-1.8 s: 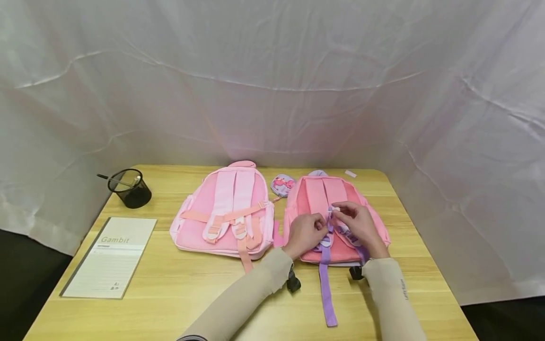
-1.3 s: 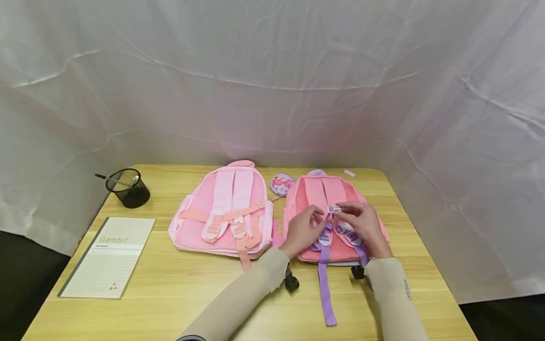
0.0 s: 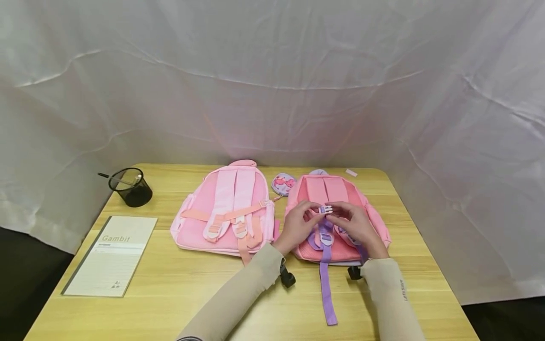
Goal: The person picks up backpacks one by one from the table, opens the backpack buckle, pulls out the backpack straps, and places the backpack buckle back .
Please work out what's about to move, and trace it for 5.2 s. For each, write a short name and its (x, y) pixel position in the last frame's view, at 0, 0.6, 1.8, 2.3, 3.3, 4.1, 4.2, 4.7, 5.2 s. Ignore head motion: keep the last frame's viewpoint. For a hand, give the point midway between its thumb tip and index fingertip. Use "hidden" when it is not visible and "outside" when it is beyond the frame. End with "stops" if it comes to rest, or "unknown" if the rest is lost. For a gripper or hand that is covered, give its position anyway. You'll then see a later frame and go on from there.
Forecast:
right hand: (328, 211) (329, 211) (329, 210) (327, 208) (328, 209) (335, 204) stops

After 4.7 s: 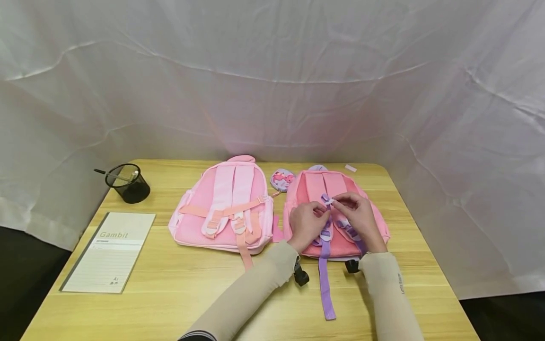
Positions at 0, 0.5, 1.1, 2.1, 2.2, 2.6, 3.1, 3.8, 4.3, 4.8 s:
purple backpack chest strap with white buckle: (327, 201) (327, 201) (327, 200) (328, 202) (327, 202) (326, 202) (335, 202) (336, 201) (342, 200) (352, 197)
left hand: (330, 211) (330, 214) (329, 210) (331, 212) (331, 212) (330, 211) (332, 219) (333, 217) (330, 219) (321, 220)
right hand: (335, 200) (335, 199) (335, 200) (335, 200) (335, 201) (333, 200) (340, 198) (342, 197) (348, 197) (359, 194)

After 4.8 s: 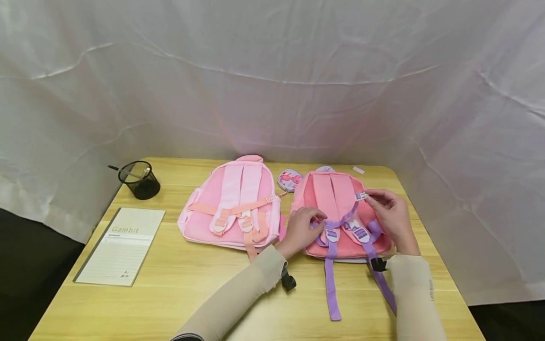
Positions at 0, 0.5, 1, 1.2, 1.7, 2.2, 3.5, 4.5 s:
purple backpack chest strap with white buckle: (359, 198) (363, 199) (365, 204) (365, 206) (367, 210) (366, 211) stops
left hand: (327, 221) (324, 222) (324, 223) (324, 224) (324, 224) (324, 225) (324, 225) (281, 179)
right hand: (367, 195) (373, 196) (375, 199) (376, 201) (376, 205) (374, 208) (372, 210) (379, 187)

